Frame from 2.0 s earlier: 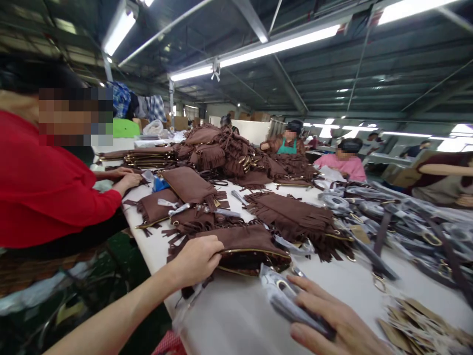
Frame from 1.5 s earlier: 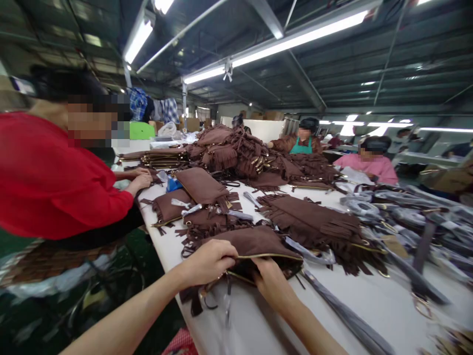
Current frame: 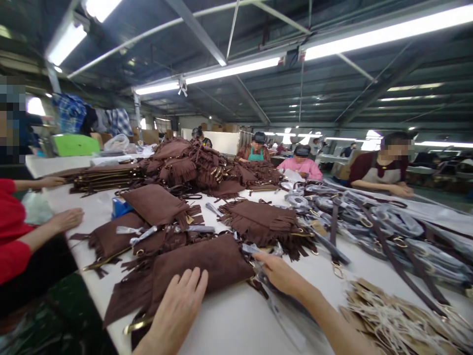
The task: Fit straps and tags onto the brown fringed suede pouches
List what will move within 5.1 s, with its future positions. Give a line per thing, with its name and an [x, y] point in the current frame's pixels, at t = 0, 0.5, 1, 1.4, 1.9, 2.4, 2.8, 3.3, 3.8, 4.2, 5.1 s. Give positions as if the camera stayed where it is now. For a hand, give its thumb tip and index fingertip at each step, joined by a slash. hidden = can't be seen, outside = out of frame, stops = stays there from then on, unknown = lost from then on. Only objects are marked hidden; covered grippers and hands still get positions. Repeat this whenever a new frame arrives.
brown fringed suede pouch: [198, 268] [187, 258] [196, 281] [182, 289] [132, 213] [132, 213] [132, 213] [132, 213] [132, 213] [132, 213] hidden
brown fringed suede pouch: [260, 217] [260, 217] [260, 217] [260, 217] [259, 218] [254, 216] [261, 198] [250, 205] [226, 263] [225, 281] [210, 288]
left hand: [182, 296]/[202, 278] [168, 241]/[171, 247] [191, 249]/[188, 255] [188, 256]/[187, 252] [199, 234]/[201, 235] [211, 246]/[215, 249] [206, 228]/[208, 224] [195, 212]/[201, 213] [191, 221]/[193, 219] [191, 252]/[201, 222] [185, 235]/[185, 234]
right hand: [267, 266]/[253, 261] [265, 255]/[257, 259] [248, 261]/[239, 258] [274, 270]/[258, 256] [285, 239]/[273, 234] [281, 217]/[273, 216] [286, 181]/[277, 179] [275, 192]/[265, 187] [291, 300]/[260, 293] [242, 245]/[234, 249] [265, 268]/[263, 265]

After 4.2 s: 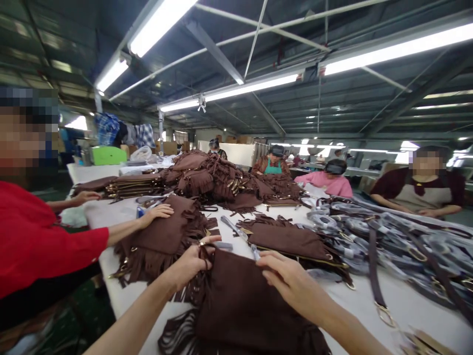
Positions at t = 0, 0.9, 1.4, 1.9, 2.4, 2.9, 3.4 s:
brown fringed suede pouch: [248, 308] [232, 314] [211, 301] [204, 299] [237, 320] [263, 322] [263, 261]
left hand: [213, 270]/[222, 238] [208, 252]/[208, 250] [197, 241]/[200, 241] [287, 303]/[286, 292] [250, 262]/[251, 265] [234, 269]/[235, 269] [233, 271]/[236, 274]
right hand: [268, 270]/[258, 273] [295, 299]/[291, 295] [294, 302]/[284, 300] [276, 283]/[280, 288] [285, 285]/[285, 290] [301, 269]/[301, 272] [313, 280]/[310, 277]

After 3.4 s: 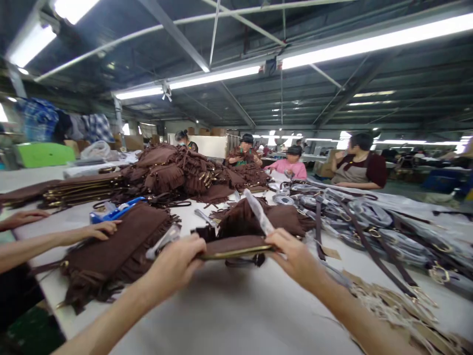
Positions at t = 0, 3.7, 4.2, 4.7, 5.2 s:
brown fringed suede pouch: [233, 246] [218, 262] stops
coiled strap in plastic wrap: hidden [348, 237] [343, 251] [357, 232] outside
right hand: [270, 253]/[267, 251] [342, 241]/[345, 237] [334, 249]/[337, 244] [352, 243]/[347, 229] outside

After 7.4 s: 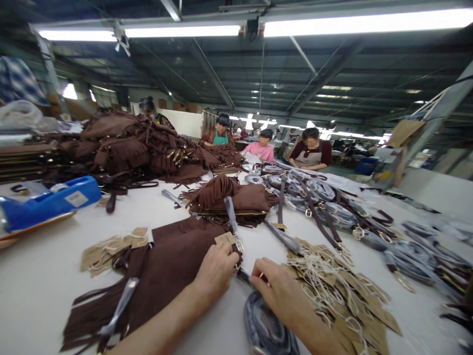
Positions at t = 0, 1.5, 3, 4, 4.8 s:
brown fringed suede pouch: [174, 268] [174, 268] [181, 265] [177, 262] [178, 256]
coiled strap in plastic wrap: [270, 325] [265, 337] hidden [261, 322] [264, 328]
left hand: [234, 270]/[237, 268] [237, 280]/[241, 278] [169, 240]/[176, 244] unknown
right hand: [256, 277]/[254, 285] [241, 282]/[245, 297] [216, 293]/[213, 305] [224, 264]/[228, 273] [229, 255]/[231, 264]

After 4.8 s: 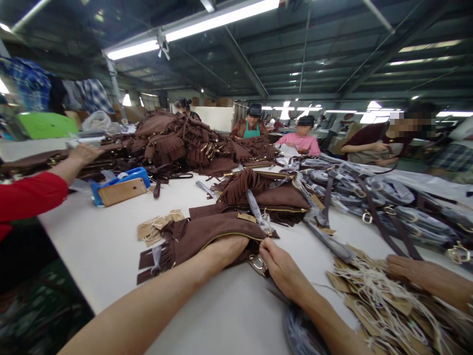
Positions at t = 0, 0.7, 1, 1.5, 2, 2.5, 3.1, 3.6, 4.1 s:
brown fringed suede pouch: [211, 242] [211, 243] [208, 244] [207, 247] [206, 247] [207, 255] [203, 256] stops
coiled strap in plastic wrap: [303, 333] [306, 342] [299, 344] [304, 344] [289, 341] [305, 334] [297, 323] stops
left hand: [245, 238]/[262, 232] [236, 273]/[235, 281] [240, 285]/[235, 285] [235, 260]/[240, 261] [234, 255]/[245, 254] [235, 258]/[238, 269] [254, 264]/[251, 263] [249, 257]/[247, 265] [248, 261]/[243, 270]
right hand: [263, 249]/[265, 259] [260, 260]/[261, 269] [254, 261]/[253, 270] [251, 263]/[250, 271] [250, 260]/[247, 266] [262, 278]/[254, 272] [267, 274]/[260, 258] [256, 256]/[256, 261] [252, 258]/[252, 262]

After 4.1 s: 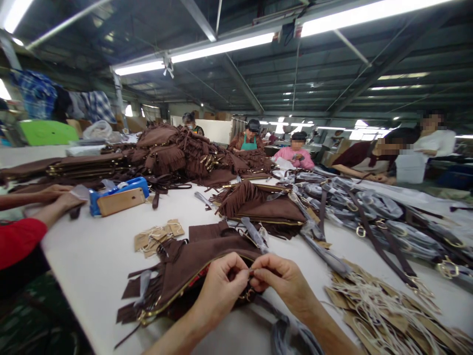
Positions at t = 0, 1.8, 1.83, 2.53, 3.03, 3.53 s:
brown fringed suede pouch: [200, 268] [211, 269] [211, 269] [194, 270] [199, 264] [203, 267]
coiled strap in plastic wrap: [294, 340] [248, 323] [247, 323] hidden hidden hidden
left hand: [247, 273]/[242, 283] [156, 314]/[150, 323] [157, 316]/[150, 325] outside [139, 318]/[175, 283] [121, 308]/[139, 305]

